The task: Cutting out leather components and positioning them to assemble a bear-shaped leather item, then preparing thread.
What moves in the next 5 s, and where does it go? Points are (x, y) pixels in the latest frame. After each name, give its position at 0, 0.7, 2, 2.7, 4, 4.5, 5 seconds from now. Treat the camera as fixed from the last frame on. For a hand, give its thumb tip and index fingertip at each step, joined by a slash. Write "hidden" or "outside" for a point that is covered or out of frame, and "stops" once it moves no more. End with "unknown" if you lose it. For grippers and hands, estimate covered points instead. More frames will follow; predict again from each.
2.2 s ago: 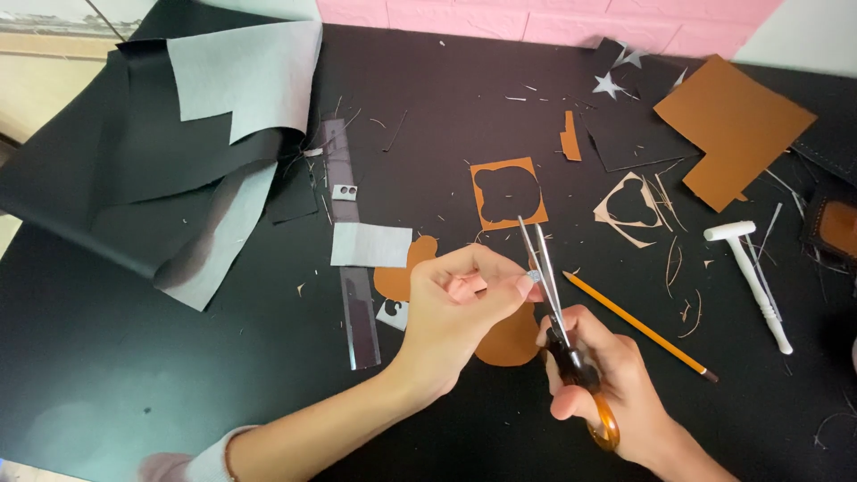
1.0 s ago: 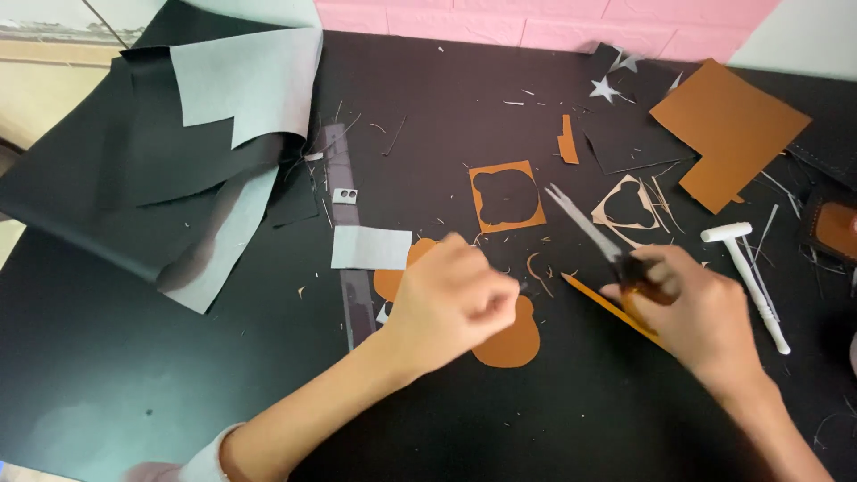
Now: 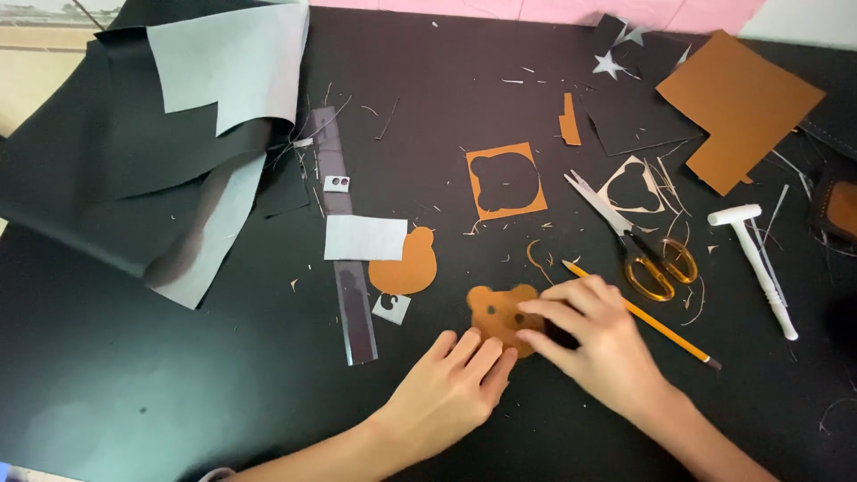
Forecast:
left hand: (507, 364)/(507, 349) (485, 313)/(490, 293) (496, 311)/(502, 304) (495, 312)/(499, 304) (493, 311)/(505, 306) (489, 311)/(502, 308) (490, 313)/(499, 312)
right hand: (523, 334)/(523, 307) (535, 327)/(532, 312) (538, 321)/(537, 318) (535, 325)/(524, 319) unknown

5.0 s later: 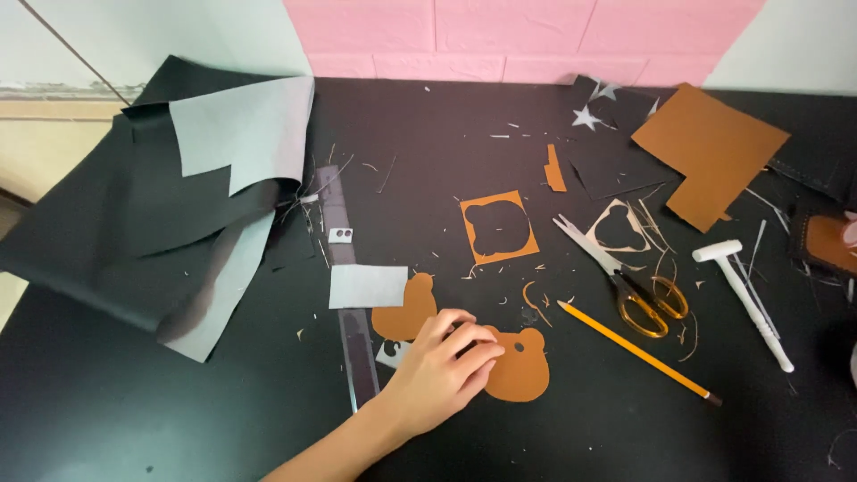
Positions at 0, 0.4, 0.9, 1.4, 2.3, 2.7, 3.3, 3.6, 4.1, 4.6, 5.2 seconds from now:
brown leather bear face with eyes: (516, 366) (516, 366) (516, 366) (516, 366) (516, 366) (516, 366) (516, 366) (523, 373) (524, 385) stops
white thread spool with yellow ends: hidden (560, 366) (532, 377) (532, 360) (487, 305) (469, 293) (524, 344) (530, 356) (534, 365) (534, 364) (534, 350)
white mallet: (743, 293) (743, 293) (743, 293) (743, 293) (743, 293) (743, 293) (709, 264) (707, 265) (686, 276) (677, 267) (677, 267)
left hand: (489, 354)/(498, 353) (510, 380)/(518, 370) (512, 391)/(518, 367) (497, 382)/(500, 371) (462, 331)/(457, 307) (441, 316)/(440, 293) (493, 362)/(486, 341) (499, 372)/(492, 350) (501, 381)/(499, 358) (501, 379)/(498, 358) (502, 372)/(499, 352)
right hand: (778, 325)/(760, 295) (555, 382)/(549, 339) (515, 402)/(508, 367) (513, 403)/(512, 361) (525, 384)/(520, 373) (548, 363)/(544, 365) (672, 277)/(715, 279) (665, 285)/(710, 266) (657, 289)/(678, 260) (678, 284)/(728, 292) (769, 281)/(759, 276)

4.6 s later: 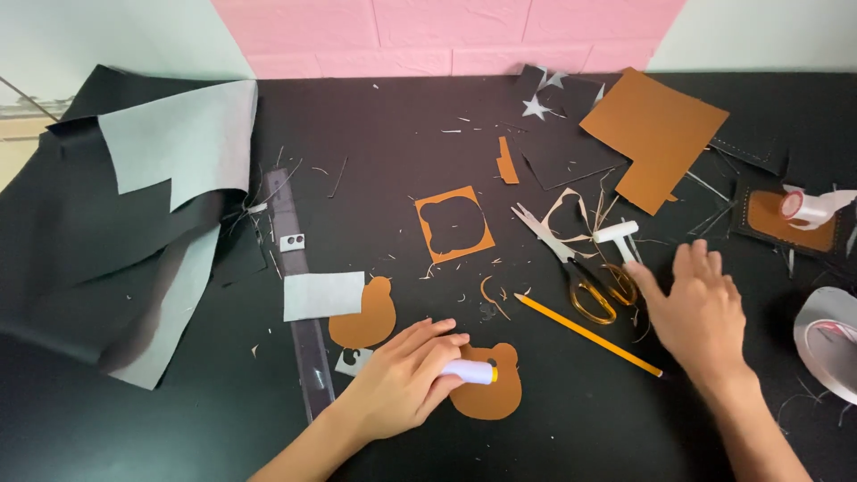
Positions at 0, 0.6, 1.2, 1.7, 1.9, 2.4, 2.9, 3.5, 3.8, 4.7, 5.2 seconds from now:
plain brown leather bear cutout: (364, 319) (364, 319) (364, 319) (389, 337) (386, 336) (363, 342) stops
white thread spool with yellow ends: (467, 371) (463, 359) (431, 321) stops
translucent ruler: (299, 296) (299, 296) (294, 270) (297, 290) (297, 290) (318, 280) (313, 301) stops
white rectangular leather piece: (324, 295) (324, 295) (344, 290) (373, 295) (381, 292) stops
small gray scrap with two holes: (292, 242) (292, 242) (292, 242) (292, 242) (292, 242) (319, 246) stops
gray square scrap with curved cutout: (352, 360) (352, 360) (352, 360) (367, 376) (361, 369) stops
left hand: (462, 378)/(459, 357) (462, 372)/(458, 351) (337, 290)/(338, 290) (389, 314)/(382, 291) (388, 313)/(389, 283) (348, 300)/(328, 263) (277, 275)/(271, 261) (283, 277)/(277, 283) (289, 267)/(278, 272) (272, 265)/(265, 266) (273, 272)/(266, 277)
right hand: (632, 267)/(680, 271) (716, 257)/(707, 253) (595, 292)/(583, 281) (587, 298)/(574, 290) stops

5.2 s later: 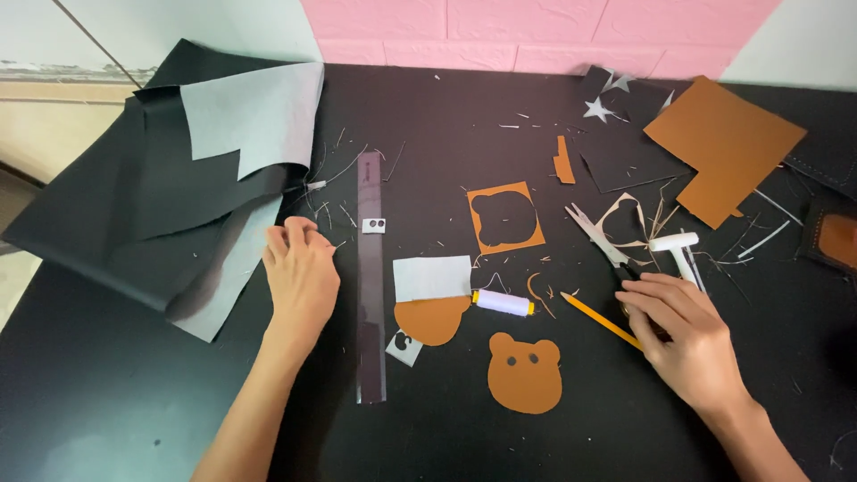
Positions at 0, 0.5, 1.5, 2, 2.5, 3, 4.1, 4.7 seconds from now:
white thread spool with yellow ends: (503, 303) (503, 303) (503, 303) (503, 303) (503, 303) (503, 303) (533, 298) (520, 330)
sewing needle: (335, 246) (326, 222) (367, 242) (411, 271) (348, 238) (473, 321) (478, 298) (504, 338)
left hand: (324, 247)/(317, 250) (313, 226)/(319, 217) (352, 246)/(370, 229) (401, 273)/(399, 260) (342, 238)/(341, 243) (468, 324)/(468, 325) (466, 303)/(471, 300) (497, 336)/(497, 339)
right hand: (631, 306)/(620, 297) (634, 305)/(621, 296) (630, 305)/(614, 300) (484, 290)/(467, 259) (471, 183)/(474, 190) (519, 267)/(521, 203) (558, 310)/(550, 286) (530, 349)/(531, 357)

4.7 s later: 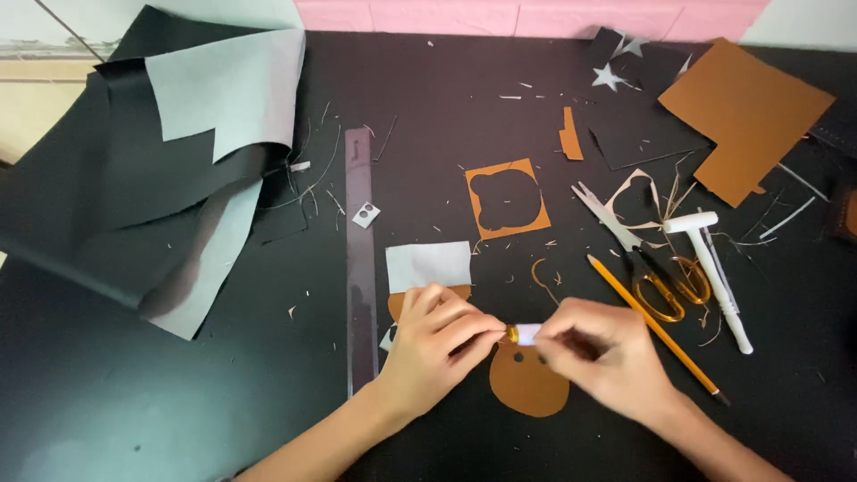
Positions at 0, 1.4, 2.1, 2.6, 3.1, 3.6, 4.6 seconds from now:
white thread spool with yellow ends: (532, 335) (550, 344) (535, 359) (525, 369) (569, 335) stops
sewing needle: (508, 329) (536, 305) (540, 311) (543, 315) (525, 269) (550, 298) (552, 298)
left hand: (499, 328)/(500, 331) (528, 305)/(547, 286) (545, 416)/(546, 410) (521, 300)/(533, 313) (523, 279)/(530, 277) (541, 304)/(549, 295) (543, 306)/(550, 298)
right hand: (536, 341)/(537, 350) (562, 298)/(555, 290) (561, 275)/(555, 281) (594, 223)/(590, 225) (549, 268)/(542, 267) (557, 293)/(555, 279) (562, 288)/(558, 280)

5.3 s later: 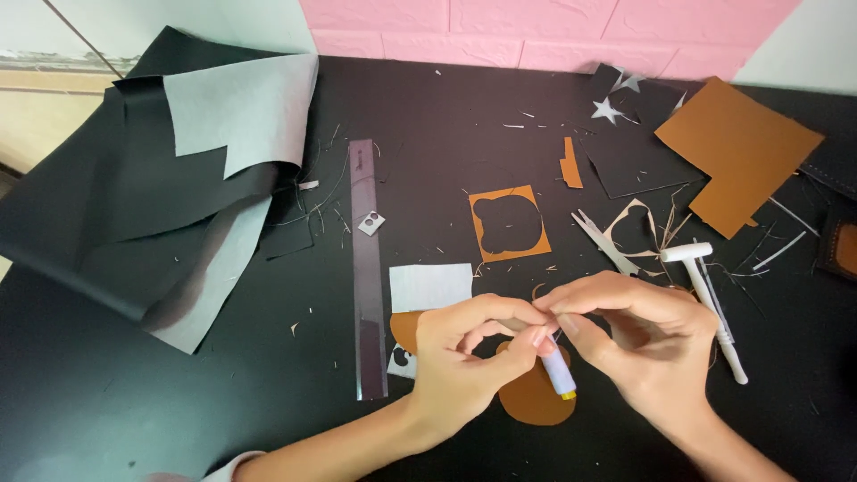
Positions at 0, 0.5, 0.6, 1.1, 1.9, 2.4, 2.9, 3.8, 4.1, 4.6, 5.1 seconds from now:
white thread spool with yellow ends: (557, 368) (541, 378) (545, 376) (546, 375) (546, 375) (540, 370) (537, 356) (436, 249) (350, 287) (371, 386) (411, 394)
yellow pencil: (657, 364) (657, 364) (657, 364) (657, 364) (657, 364) (657, 364) (657, 364) (657, 364) (657, 364) (636, 331) (645, 333)
sewing needle: (550, 328) (552, 329) (551, 329) (551, 326) (551, 325) (483, 277) (483, 286) stops
left hand: (541, 333)/(547, 326) (546, 338)/(546, 333) (547, 338)/(547, 332) (546, 337)/(543, 328) (545, 334)/(544, 326) (471, 276)/(473, 281) (555, 392)/(548, 300) (442, 285)/(427, 186) (357, 321)/(335, 226) (372, 415)/(377, 349) (405, 425)/(412, 390)
right hand: (560, 318)/(555, 307) (568, 317)/(561, 314) (567, 317)/(560, 315) (566, 315)/(560, 309) (566, 314)/(559, 310) (606, 239)/(595, 246) (631, 234)/(616, 245) (844, 152)/(841, 163) (830, 233)/(833, 243) (686, 368)/(670, 363) (580, 421)/(557, 402)

